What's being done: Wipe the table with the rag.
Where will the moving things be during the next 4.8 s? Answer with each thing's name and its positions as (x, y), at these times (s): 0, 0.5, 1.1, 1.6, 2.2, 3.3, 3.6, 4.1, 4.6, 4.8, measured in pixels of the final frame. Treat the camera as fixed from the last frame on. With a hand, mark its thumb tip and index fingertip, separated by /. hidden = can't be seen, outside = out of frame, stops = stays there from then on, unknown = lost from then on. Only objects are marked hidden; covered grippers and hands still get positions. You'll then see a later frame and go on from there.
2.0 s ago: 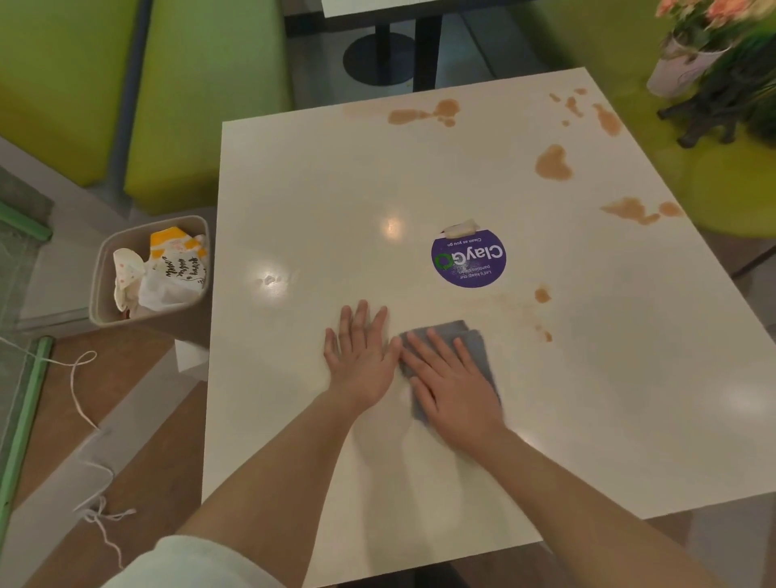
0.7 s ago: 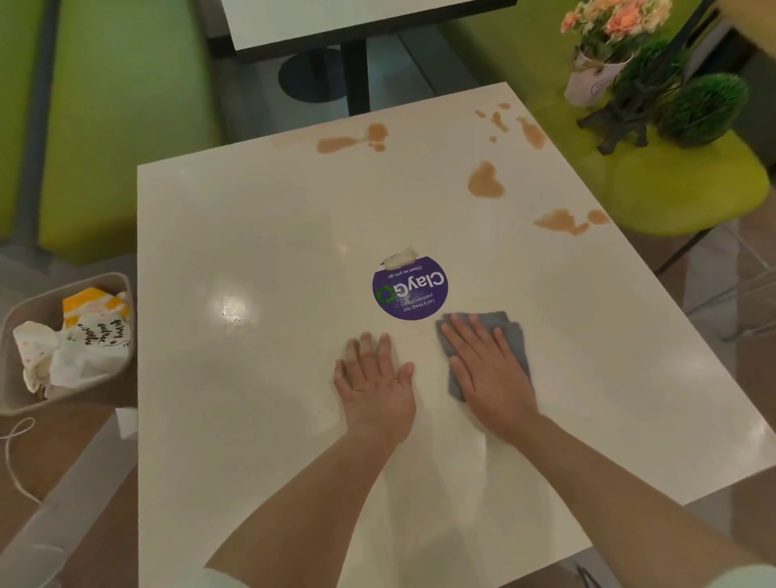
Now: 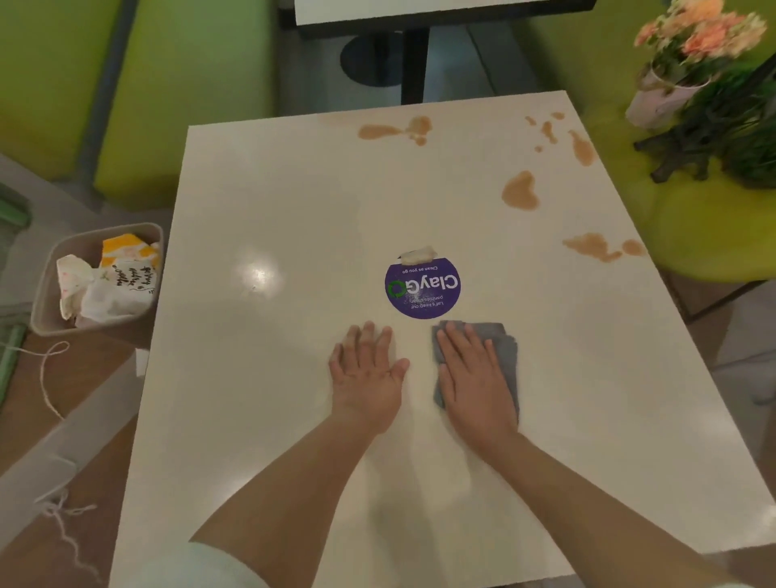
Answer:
folded gray rag: (477, 369) (481, 351) (482, 285) (455, 310) (455, 305) (387, 345) (402, 325) (437, 364) (501, 356) (581, 322)
left hand: (403, 360)/(384, 327) (385, 326)/(364, 305) (379, 325)/(345, 296) (379, 325)/(345, 296) (362, 320)/(349, 296) (321, 328)/(315, 302) (309, 335)/(314, 305) (318, 345)/(327, 303) (422, 339)/(441, 304) (454, 327)/(471, 298)
right hand: (447, 365)/(444, 333) (459, 358)/(443, 329) (456, 283)/(450, 256) (430, 308)/(417, 282) (432, 302)/(418, 280) (356, 358)/(344, 331) (368, 327)/(366, 295) (406, 368)/(407, 331) (471, 355)/(469, 321) (553, 317)/(552, 286)

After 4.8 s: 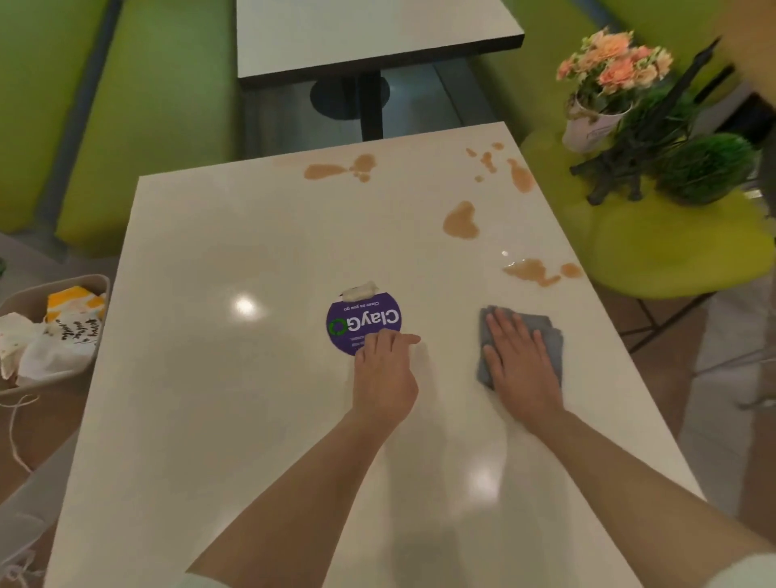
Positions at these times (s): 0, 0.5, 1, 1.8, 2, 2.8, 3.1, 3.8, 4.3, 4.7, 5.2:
folded gray rag: (521, 350) (571, 331) (589, 319) (584, 319) (566, 340) (578, 301) (560, 309) (563, 282) (546, 275) (551, 275) (531, 288)
left hand: (395, 363)/(411, 333) (470, 319)/(472, 299) (489, 297)/(465, 269) (488, 297)/(467, 268) (488, 298)/(467, 269) (490, 297)/(467, 268) (489, 296)/(467, 269) (489, 296)/(468, 268) (487, 295)/(467, 268) (485, 294)/(467, 267) (456, 269)/(460, 257)
right hand: (493, 347)/(494, 315) (540, 328)/(539, 300) (556, 346)/(571, 318) (548, 317)/(540, 291) (530, 343)/(523, 313) (552, 293)/(551, 270) (531, 303)/(528, 277) (542, 268)/(545, 249) (517, 269)/(515, 243) (521, 266)/(521, 243) (500, 284)/(495, 260)

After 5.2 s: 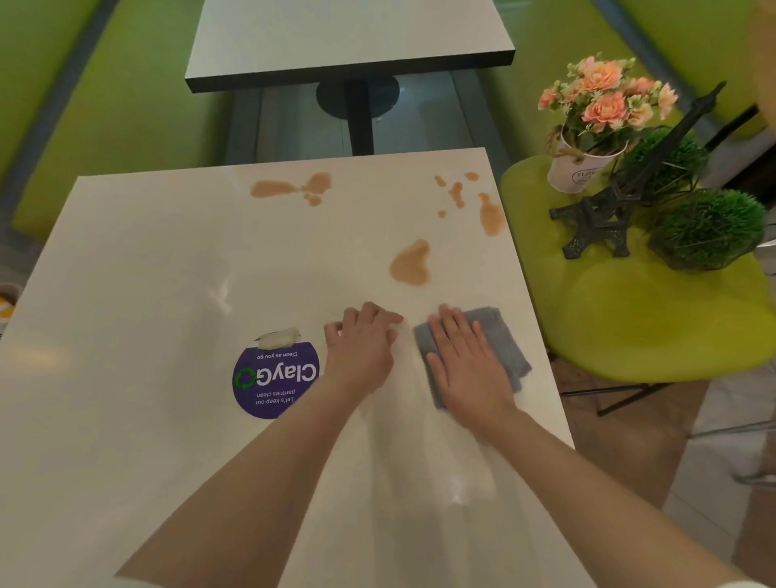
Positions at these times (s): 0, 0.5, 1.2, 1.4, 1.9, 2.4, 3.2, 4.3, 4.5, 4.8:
folded gray rag: (472, 355) (453, 343) (448, 323) (472, 304) (474, 287) (427, 275) (416, 274) (406, 267) (378, 283) (399, 258)
left hand: (387, 325)/(397, 308) (367, 318)/(350, 284) (368, 318)/(352, 285) (368, 318)/(353, 285) (370, 319)/(349, 279) (371, 323)/(333, 272) (372, 321)/(324, 271) (318, 296)/(311, 261) stops
right hand: (434, 349)/(439, 314) (422, 346)/(427, 324) (415, 323)/(419, 304) (442, 301)/(447, 286) (450, 279)/(453, 265) (398, 272)/(399, 252) (391, 273)/(387, 248) (379, 268)/(381, 243) (349, 287)/(353, 260) (370, 252)/(377, 228)

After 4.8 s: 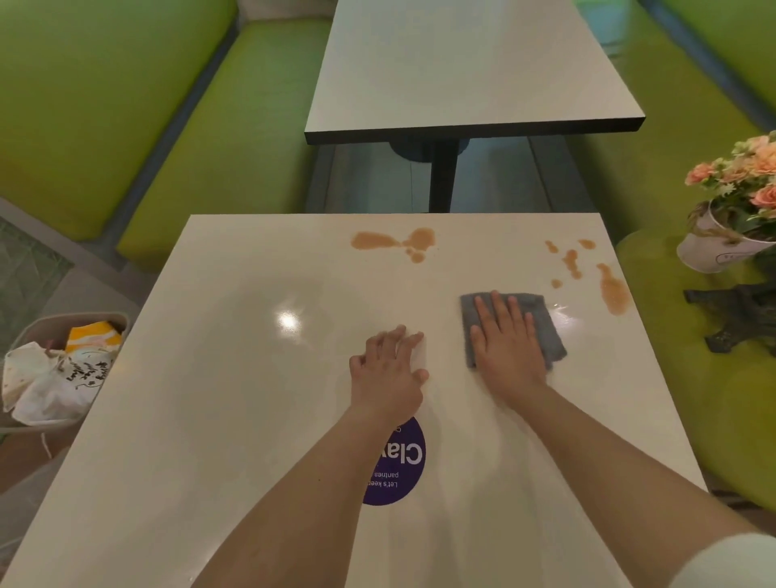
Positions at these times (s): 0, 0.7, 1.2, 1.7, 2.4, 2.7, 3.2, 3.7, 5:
folded gray rag: (512, 331) (457, 299) (482, 252) (455, 246) (432, 266) (415, 249) (405, 251) (401, 236) (414, 232)
left hand: (420, 364)/(417, 328) (367, 295)/(373, 290) (366, 292)/(371, 293) (365, 292)/(369, 292) (358, 288)/(356, 275) (351, 292)/(351, 274) (352, 292)/(348, 274) (352, 294)/(343, 271) (349, 294)/(338, 267)
right hand: (482, 322)/(486, 294) (430, 301)/(425, 275) (459, 245)/(459, 223) (428, 243)/(426, 222) (404, 268)/(401, 242) (386, 250)/(384, 225) (381, 256)/(372, 235) (375, 237)/(371, 219) (386, 229)/(387, 208)

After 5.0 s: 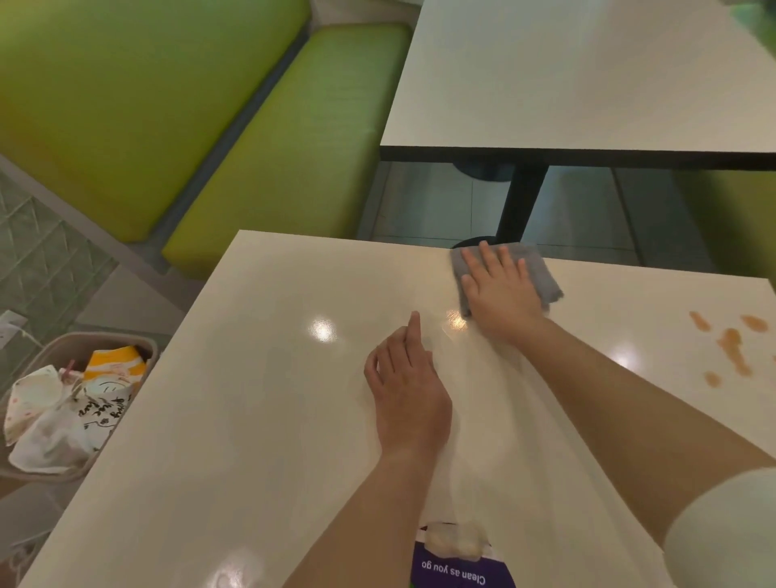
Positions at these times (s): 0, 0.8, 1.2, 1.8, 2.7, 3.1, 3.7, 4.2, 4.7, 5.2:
folded gray rag: (504, 280) (522, 314) (548, 330) (553, 391) (712, 515) outside outside outside outside (771, 356)
left hand: (418, 357)/(407, 319) (443, 352)/(440, 337) (454, 356)/(452, 338) (453, 360)/(458, 352) (588, 421)/(574, 370) (658, 405)/(642, 384) (637, 388)/(637, 380) stops
right hand: (469, 273)/(470, 245) (490, 321)/(471, 296) (515, 332)/(500, 300) (513, 381)/(514, 343) (649, 487)/(654, 430) (749, 495)/(751, 441) (763, 471)/(749, 413) (768, 437)/(750, 381) (773, 385)/(772, 345) (729, 335)/(742, 300)

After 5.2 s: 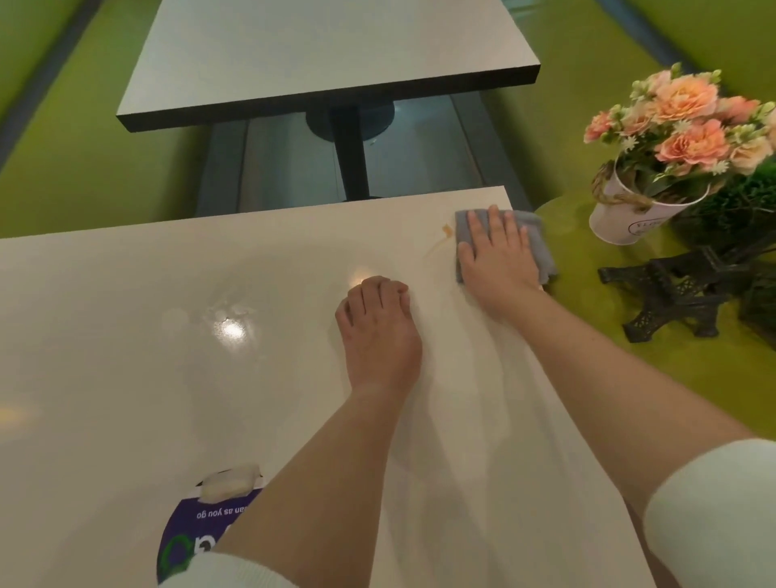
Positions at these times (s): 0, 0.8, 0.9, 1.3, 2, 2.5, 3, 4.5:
folded gray rag: (503, 249) (499, 234) (492, 218) (495, 220) (463, 277) (477, 289) (501, 283) (376, 328)
left hand: (394, 301)/(397, 295) (394, 302)/(396, 296) (394, 302)/(397, 297) (393, 301)/(396, 297) (392, 301)/(391, 291) (390, 301)/(386, 289) (389, 304)/(390, 292) (260, 385)/(262, 385)
right hand: (470, 239)/(480, 207) (470, 233)/(468, 201) (462, 215)/(466, 185) (467, 223)/(462, 192) (428, 279)/(421, 245) (442, 293)/(434, 259) (465, 279)/(462, 246) (333, 328)/(339, 292)

